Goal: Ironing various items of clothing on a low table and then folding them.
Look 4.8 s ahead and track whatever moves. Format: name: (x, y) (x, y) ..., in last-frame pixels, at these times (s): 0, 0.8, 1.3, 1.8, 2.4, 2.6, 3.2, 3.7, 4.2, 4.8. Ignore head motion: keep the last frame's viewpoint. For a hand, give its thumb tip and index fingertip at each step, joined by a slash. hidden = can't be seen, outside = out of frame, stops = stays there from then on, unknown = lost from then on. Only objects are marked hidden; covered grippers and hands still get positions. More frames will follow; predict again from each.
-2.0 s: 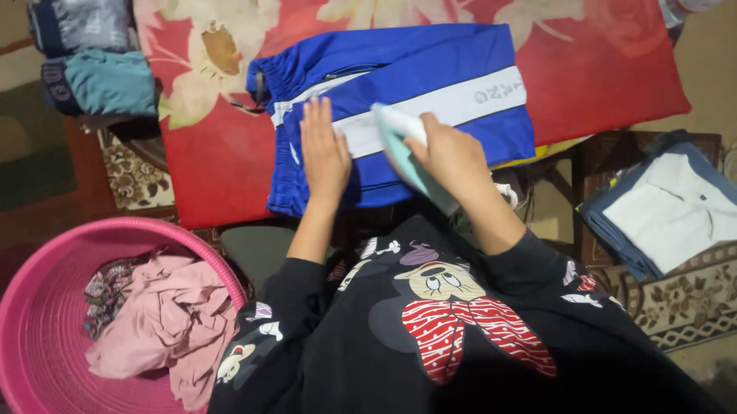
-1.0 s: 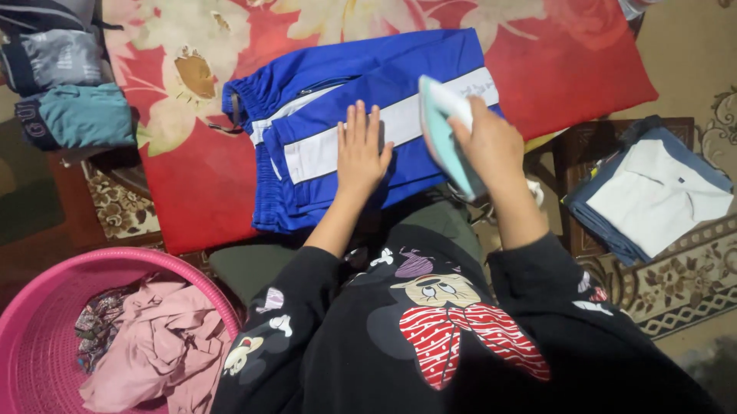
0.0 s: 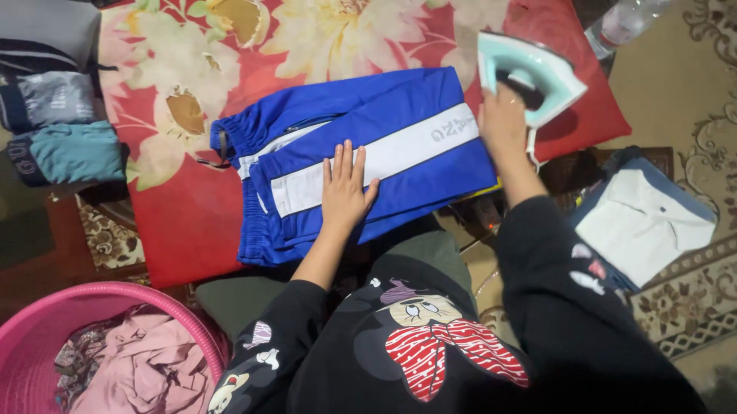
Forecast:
blue track pants with white stripe: (363, 155) (366, 147) (342, 172) (339, 163) (305, 143) stops
white and teal iron: (530, 78) (514, 85) (503, 90) (503, 90) (503, 90) (501, 79) (359, 100) (348, 101) (358, 69) (372, 154)
left hand: (375, 179)/(359, 146) (392, 165)/(371, 134) (296, 142)/(327, 133) (321, 145)/(310, 132) (352, 146)/(328, 116) (330, 155)/(295, 127) (331, 184)/(316, 176) (334, 190)/(321, 180) (332, 188)/(315, 174) (326, 200)/(308, 181)
right hand: (481, 105)/(485, 85) (464, 74)/(473, 54) (318, 189)/(316, 164) (363, 156)/(373, 116) (407, 136)/(426, 103) (464, 108)/(478, 80) (367, 103)/(364, 85) (343, 90)/(346, 88) (342, 35)/(344, 38) (373, 141)/(369, 133)

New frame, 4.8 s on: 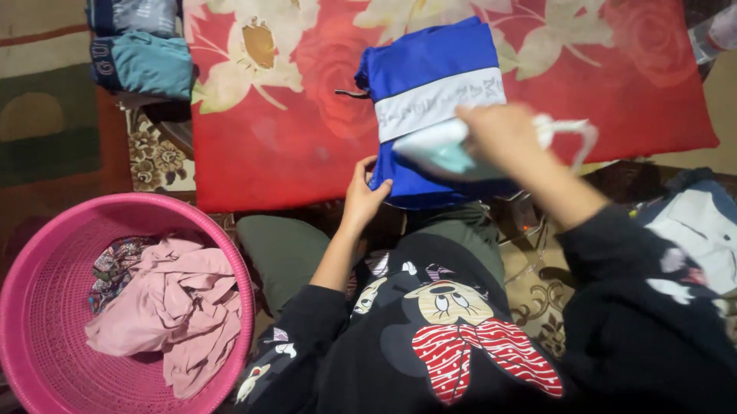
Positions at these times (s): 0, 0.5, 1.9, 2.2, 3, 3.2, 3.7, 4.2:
blue track pants with white stripe: (435, 109) (435, 109) (435, 109) (435, 109) (448, 112) (447, 113) (425, 30) (379, 91)
white and teal iron: (466, 147) (460, 151) (496, 144) (479, 103) (594, 58) (589, 58) (579, 85) (577, 83)
left hand: (390, 182)/(375, 158) (386, 134)/(390, 113) (379, 108)/(370, 82) (388, 123)/(367, 104) (391, 113)/(382, 113) (399, 106)/(400, 106) outside (337, 132)/(354, 107)
right hand: (465, 132)/(463, 123) (452, 147)/(451, 138) (500, 143)/(500, 131) (471, 90)/(472, 90) (592, 49)/(600, 37) (545, 78)/(553, 66) (523, 103)/(545, 80) (520, 104)/(543, 81)

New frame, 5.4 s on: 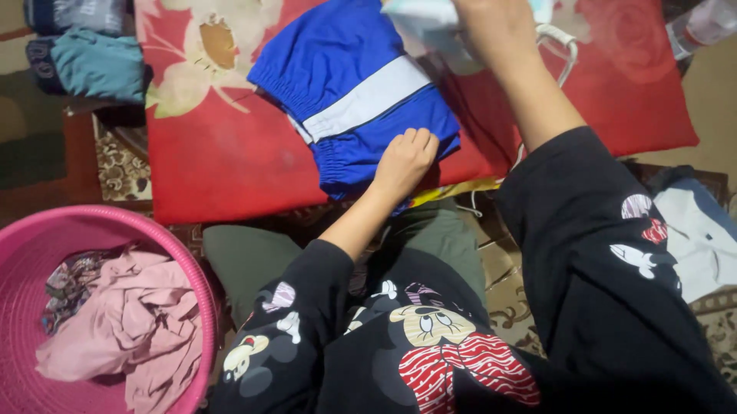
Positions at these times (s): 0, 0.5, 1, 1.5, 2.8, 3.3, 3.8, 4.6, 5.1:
blue track pants with white stripe: (351, 101) (352, 98) (361, 101) (358, 110) (354, 116) (356, 91) (353, 85) (347, 91) (347, 91)
white and teal iron: (455, 23) (509, 66) (509, 66) (509, 66) (509, 66) (509, 66) (509, 66) (509, 66) (454, 40)
left hand: (427, 152)/(427, 145) (424, 149)/(425, 144) (383, 45)/(379, 28) outside outside/(353, 2) (407, 79)/(410, 68) (401, 113)/(402, 107) (391, 125)/(394, 116) (287, 111)/(266, 110)
right hand: (457, 29)/(458, 17) (454, 140)/(454, 121) (452, 139)/(456, 132) (461, 144)/(461, 136) (460, 160)/(461, 148) (487, 121)/(489, 107) (434, 105)/(434, 95) (440, 102)/(444, 91) (464, 31)/(474, 9)

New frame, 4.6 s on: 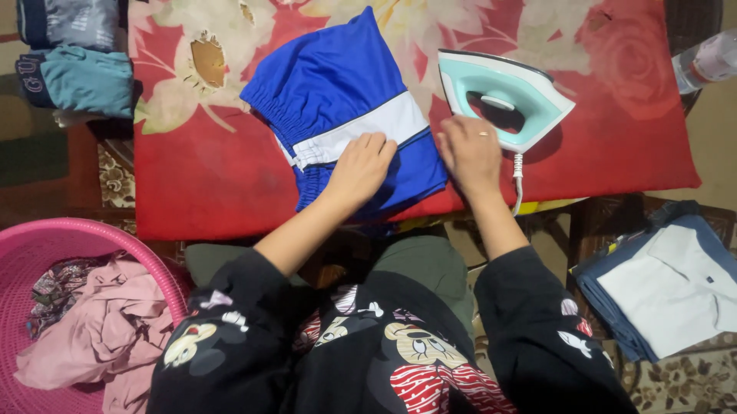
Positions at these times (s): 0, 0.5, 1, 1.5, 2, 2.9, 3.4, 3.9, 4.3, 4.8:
white and teal iron: (503, 98) (449, 77) (336, 79) (311, 70) (302, 58) (380, 97) (367, 108) (446, 92) (377, 167) (377, 179)
left hand: (384, 160)/(387, 151) (277, 142)/(256, 139) (332, 167)/(285, 131) (336, 167)/(289, 133) (333, 167)/(286, 132) (307, 161)/(291, 129) (308, 163)/(291, 131) (321, 180)/(295, 139) (318, 186)/(289, 143) (283, 363)/(342, 222)
right hand: (435, 138)/(440, 128) (462, 68)/(473, 47) (339, 51)/(342, 53) (325, 58)/(319, 47) (314, 19)/(316, 21) (395, 83)/(382, 72) (365, 84)/(368, 81) (457, 74)/(455, 58) (392, 165)/(391, 162) (388, 180)/(386, 177)

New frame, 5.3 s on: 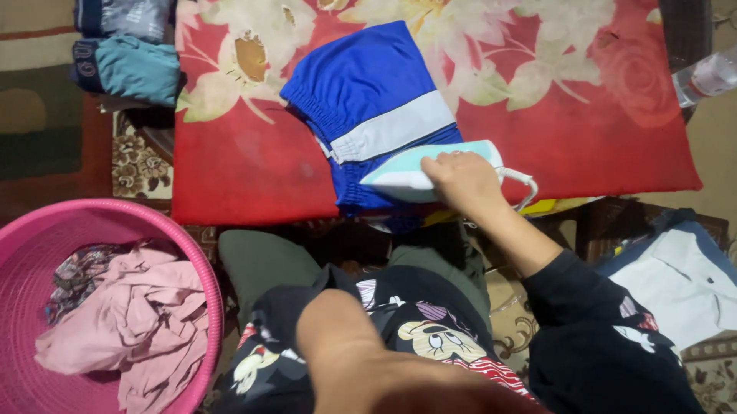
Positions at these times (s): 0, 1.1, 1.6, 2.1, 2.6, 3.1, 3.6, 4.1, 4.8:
blue track pants with white stripe: (374, 117) (374, 117) (374, 117) (374, 117) (374, 117) (374, 117) (386, 104) outside (392, 47)
white and teal iron: (428, 173) (460, 194) (556, 138) (569, 129) (604, 114) (633, 100) stops
left hand: outside/(461, 369) (402, 135)/(399, 117) (429, 167)/(425, 129) (429, 165)/(424, 127) (428, 166)/(424, 126) (430, 162)/(424, 124) (351, 132)/(358, 126) (321, 32)/(356, 28) (329, 10)/outside
right hand: (437, 176)/(436, 170) (465, 192)/(463, 184) (563, 129)/(580, 108) (556, 125)/(601, 93) (610, 88)/(640, 81) (484, 106)/(487, 98) (422, 110)/(412, 97) (444, 44)/(414, 22) outside

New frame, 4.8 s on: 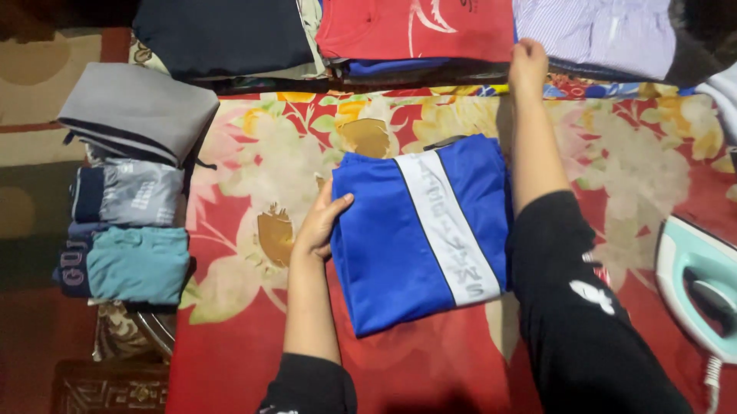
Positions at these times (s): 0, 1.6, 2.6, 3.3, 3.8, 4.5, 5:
blue track pants with white stripe: (421, 230) (439, 312) (444, 323) (449, 9) (431, 34) (431, 34) hidden
folded red printed T-shirt: (415, 28) (386, 180) (412, 226) outside (411, 12) (411, 12) hidden
left hand: (351, 197)/(350, 173) (271, 275)/(234, 217) (352, 289)/(335, 252) outside (348, 42)/(314, 20) (360, 193)/(336, 168) (387, 358)/(362, 328)

